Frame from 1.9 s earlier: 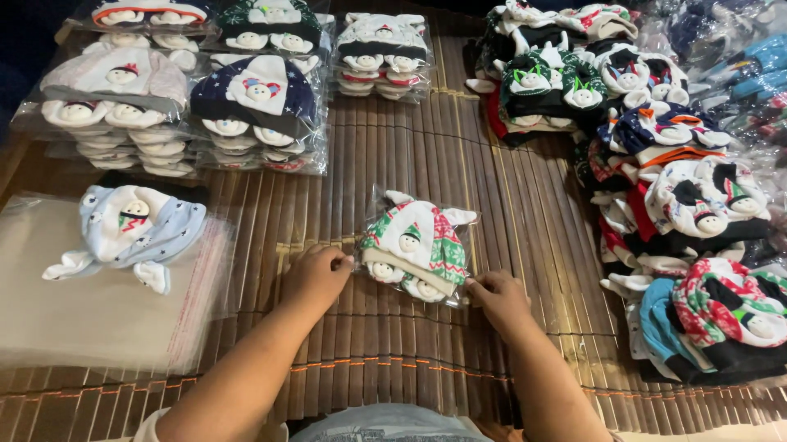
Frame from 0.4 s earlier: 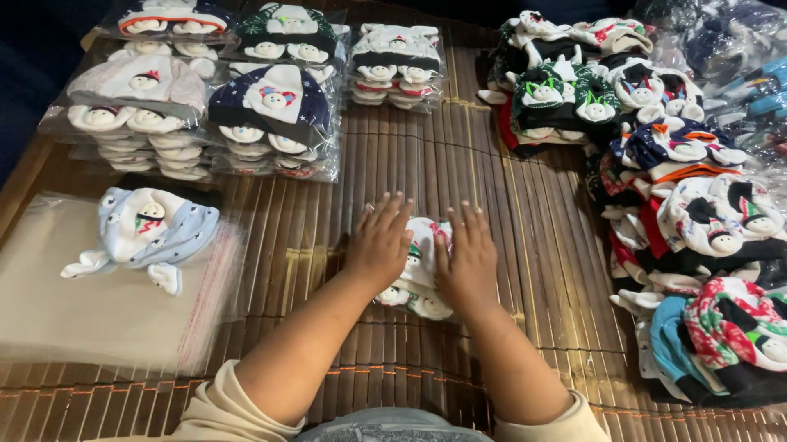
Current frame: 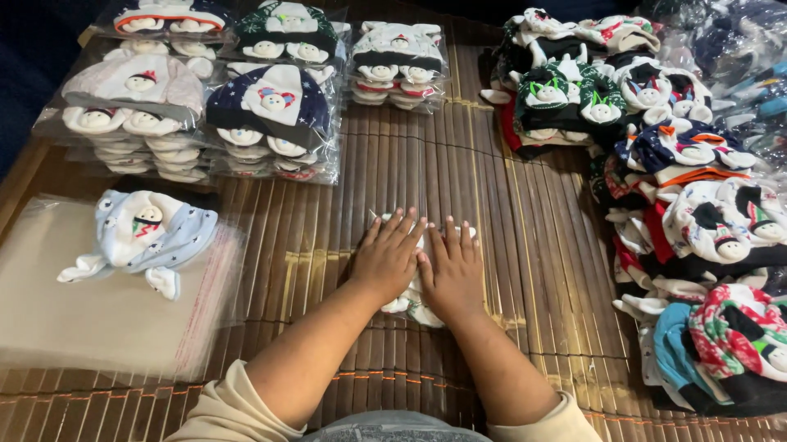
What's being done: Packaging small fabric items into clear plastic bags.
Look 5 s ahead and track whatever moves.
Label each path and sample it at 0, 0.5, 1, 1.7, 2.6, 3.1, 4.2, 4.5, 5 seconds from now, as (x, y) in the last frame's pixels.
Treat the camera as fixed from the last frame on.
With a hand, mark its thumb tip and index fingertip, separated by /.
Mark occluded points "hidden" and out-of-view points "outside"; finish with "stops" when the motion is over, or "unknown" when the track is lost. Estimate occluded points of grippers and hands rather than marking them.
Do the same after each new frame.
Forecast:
left hand: (414, 254)/(425, 219) (414, 252)/(424, 221) (412, 252)/(421, 222) (412, 251)/(420, 224) (413, 250)/(407, 212) (404, 243)/(398, 207) (424, 262)/(424, 226) (407, 245)/(406, 214) (350, 249)/(345, 261)
right hand: (419, 256)/(431, 227) (419, 255)/(429, 226) (420, 254)/(428, 225) (421, 255)/(427, 229) (418, 255)/(434, 225) (432, 249)/(450, 219) (425, 263)/(430, 232) (434, 255)/(442, 224) (406, 333)/(401, 273)

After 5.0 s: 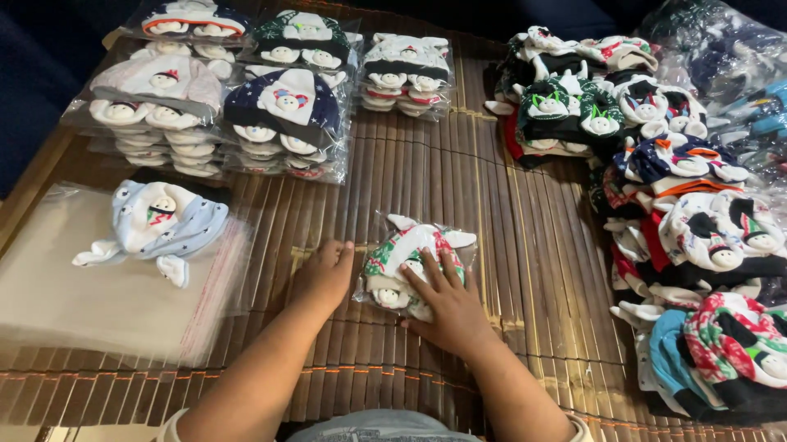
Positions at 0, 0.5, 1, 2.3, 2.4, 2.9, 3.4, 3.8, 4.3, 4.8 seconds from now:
bagged red, green and white baby hat set: (416, 264) (417, 264) (417, 277) (439, 260) (438, 258) (433, 265) (430, 268) (450, 248) (459, 131) (426, 49)
left hand: (353, 244)/(347, 256) (379, 256)/(390, 273) (384, 265)/(391, 262) (384, 260)/(391, 239) (385, 260)/(391, 240) (386, 266)/(389, 249) (390, 261)/(386, 245) (368, 214)/(366, 196) (383, 220)/(379, 196) (383, 231)/(377, 199)
right hand: (404, 327)/(401, 267) (414, 322)/(411, 271) (410, 340)/(411, 288) (510, 270)/(475, 276) (506, 272)/(473, 277) (480, 291)/(478, 277) (475, 289)/(475, 281) (491, 260)/(496, 251) (496, 146)/(505, 138) (462, 52)/(463, 52)

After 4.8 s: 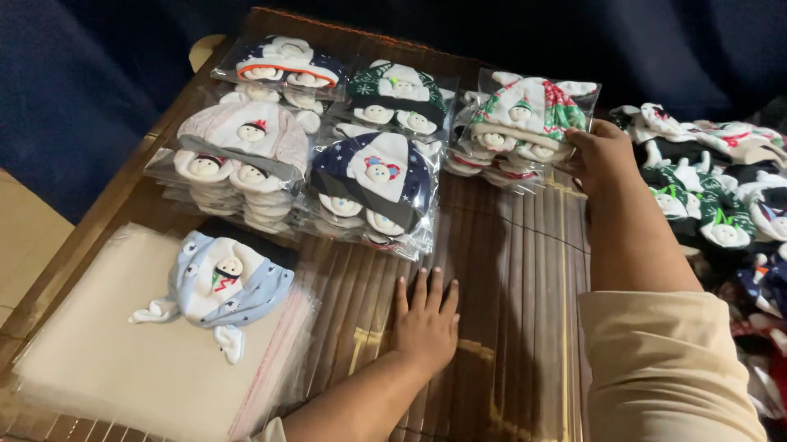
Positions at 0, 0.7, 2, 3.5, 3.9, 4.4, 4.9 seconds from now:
bagged red, green and white baby hat set: (526, 117) (501, 116) stops
dark green snowman baby hat: (691, 221) (691, 221) (693, 207) (722, 162) (703, 128) (520, 201) (498, 330)
dark green snowman bootie: (665, 199) (665, 199) hidden hidden hidden hidden (466, 321)
dark green snowman bootie: (726, 221) (726, 221) (726, 221) hidden hidden hidden (546, 354)
left hand: (456, 318)/(453, 281) (454, 316)/(451, 279) (453, 309)/(455, 276) (456, 310)/(456, 275) (454, 311)/(454, 276) (467, 329)/(480, 301) (443, 312)/(455, 281)
right hand: (574, 131)/(574, 129) (508, 112)/(531, 88) (626, 204)/(652, 156) (757, 176)/(765, 153) (737, 152)/(747, 121) (539, 210)/(539, 193) (484, 360)/(487, 330)

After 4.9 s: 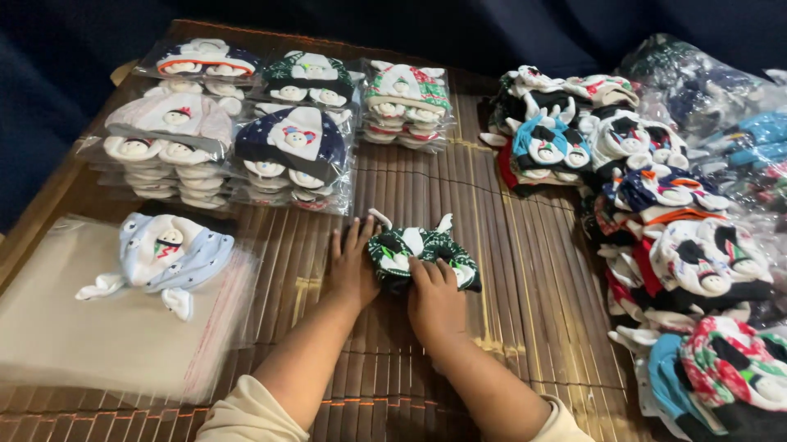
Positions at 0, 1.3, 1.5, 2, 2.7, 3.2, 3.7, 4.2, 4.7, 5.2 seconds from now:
dark green snowman baby hat: (418, 257) (420, 298) (420, 298) (420, 298) (420, 298) (420, 298) (420, 298) (423, 292) stops
dark green snowman bootie: (391, 254) (387, 296) (371, 295) (334, 269) (340, 280) (341, 291) stops
dark green snowman bootie: (459, 269) (449, 306) (453, 309) (522, 274) (487, 281) (485, 284) (487, 284) (509, 284) (483, 305) (426, 327)
left hand: (377, 259)/(383, 230) (395, 325)/(409, 287) (375, 301)/(384, 272) (333, 288)/(339, 254) (358, 308)/(363, 295) (427, 344)/(422, 289) (410, 336)/(424, 303) (419, 318)/(424, 298) (417, 306)/(424, 287) (417, 291)/(423, 274)
right hand: (412, 286)/(410, 260) (438, 340)/(428, 298) (453, 328)/(436, 293) (516, 296)/(530, 264) (479, 322)/(473, 283) (476, 321)/(470, 283) (479, 320)/(472, 285) (517, 303)/(516, 284) (488, 347)/(490, 307) (425, 366)/(414, 333)

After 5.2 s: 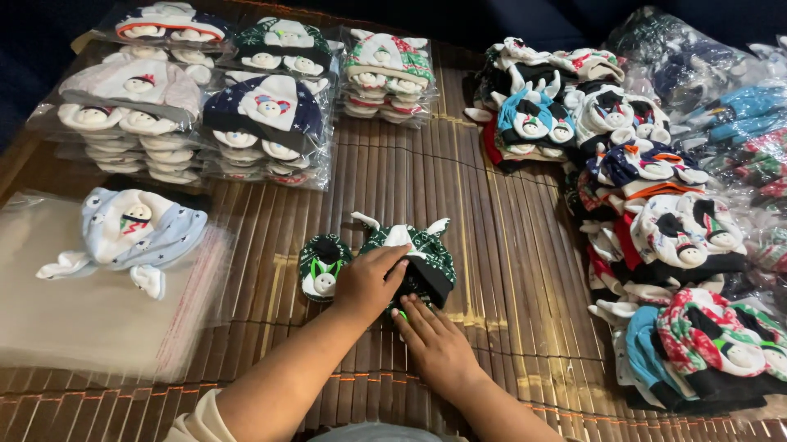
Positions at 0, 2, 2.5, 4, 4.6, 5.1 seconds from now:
dark green snowman bootie: (323, 268) (331, 260) (324, 251) (391, 295) stops
dark green snowman bootie: (411, 301) (433, 308) stops
left hand: (402, 265)/(408, 248) (406, 303)/(423, 284) (399, 297)/(405, 270) (384, 271)/(387, 263) (378, 285)/(387, 274) (367, 287)/(381, 274)
right hand: (409, 339)/(398, 308) (321, 310)/(319, 266) (325, 273)/(321, 256) (394, 319)/(386, 290) (381, 310)/(386, 298) (398, 317)/(396, 303)

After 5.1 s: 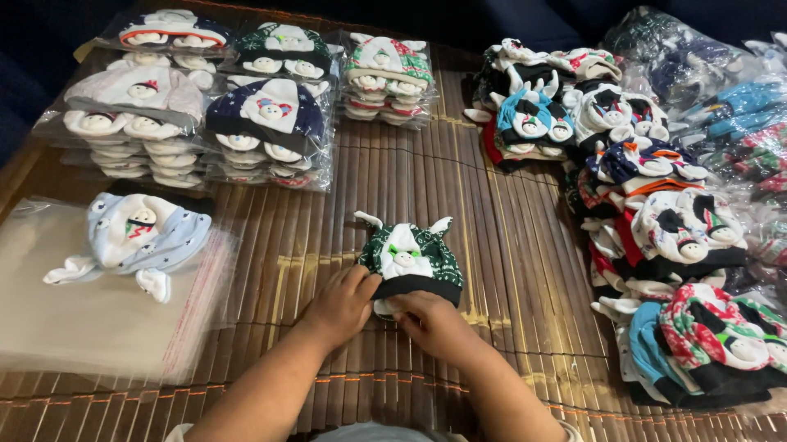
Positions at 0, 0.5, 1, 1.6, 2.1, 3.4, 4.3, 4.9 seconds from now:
clear plastic bag: hidden hidden hidden hidden hidden (88, 302) (100, 311) (262, 310)
left hand: (367, 291)/(381, 278) (368, 290)/(379, 283) (362, 306)/(376, 290) (364, 307)/(374, 300) (342, 307)/(356, 285) (162, 303)/(161, 291) (182, 298)/(166, 281) (233, 301)/(201, 270)
right hand: (398, 321)/(396, 307) (446, 306)/(448, 297) (452, 310)/(448, 295) (449, 314)/(446, 303) (457, 319)/(444, 305) (221, 341)/(206, 295) (248, 276)/(236, 279) (367, 290)/(361, 288)

